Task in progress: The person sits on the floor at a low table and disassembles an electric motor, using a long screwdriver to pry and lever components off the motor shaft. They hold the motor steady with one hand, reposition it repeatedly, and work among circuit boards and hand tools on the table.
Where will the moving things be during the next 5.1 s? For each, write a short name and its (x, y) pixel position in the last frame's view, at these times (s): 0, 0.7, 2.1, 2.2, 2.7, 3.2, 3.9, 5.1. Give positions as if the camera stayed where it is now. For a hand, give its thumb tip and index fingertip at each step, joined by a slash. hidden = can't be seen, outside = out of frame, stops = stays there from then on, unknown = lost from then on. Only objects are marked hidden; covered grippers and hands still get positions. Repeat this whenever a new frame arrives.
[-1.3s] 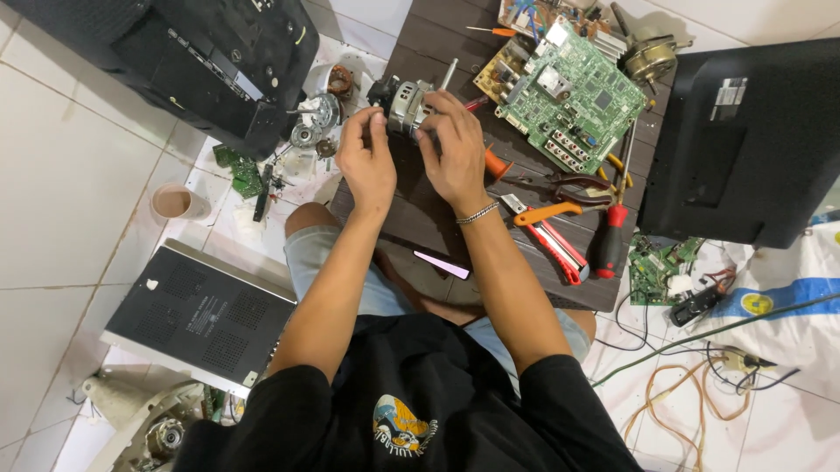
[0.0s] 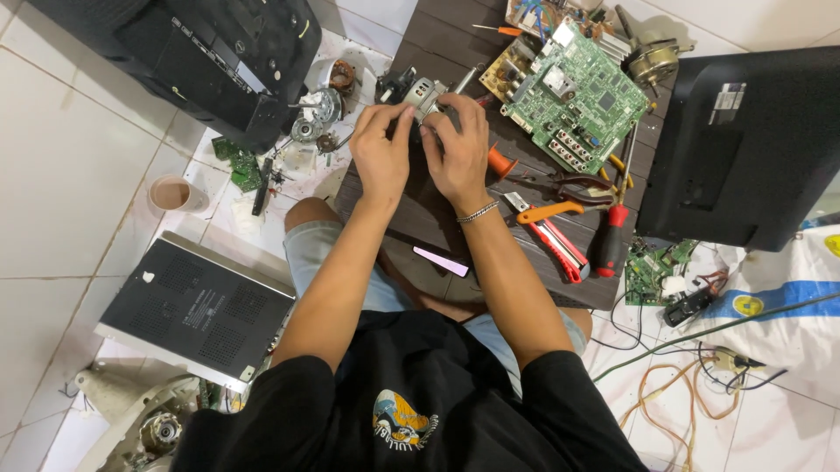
silver electric motor: (420, 101) (417, 98) (437, 90) (439, 94) (438, 89) stops
long screwdriver with red and black handle: (622, 187) (622, 187) (626, 272) (568, 224) (540, 224) (554, 223) (566, 210) (586, 185)
left hand: (411, 109)/(409, 109) (413, 128)/(407, 108) (425, 113)/(416, 90) (426, 116)/(417, 91) (428, 113)/(417, 90) (431, 113)/(421, 92) (436, 115)/(426, 93) (439, 116)/(430, 93)
right hand: (420, 125)/(425, 125) (423, 123)/(424, 120) (623, 290)/(619, 265) (593, 275)/(594, 237) (565, 256)/(557, 225) (573, 246)/(582, 233) (563, 214)/(572, 206) (549, 159)/(558, 157)

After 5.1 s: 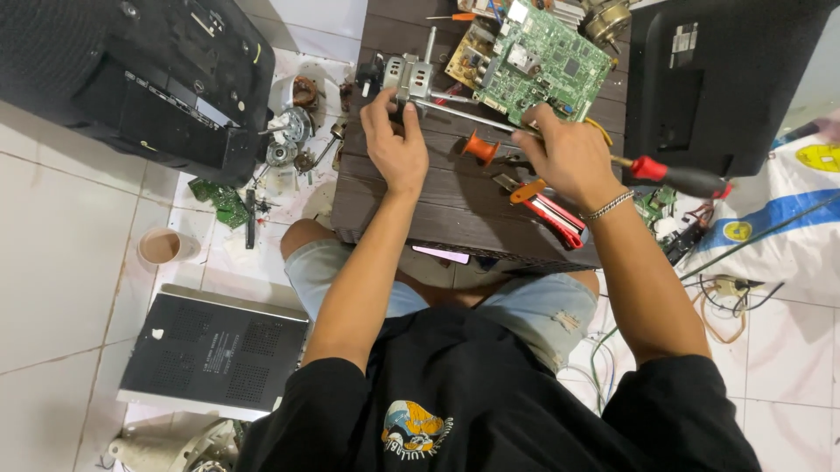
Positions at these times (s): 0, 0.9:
left hand: (409, 110)/(396, 90) (454, 124)/(433, 97)
right hand: (525, 128)/(533, 125) (505, 115)/(519, 109)

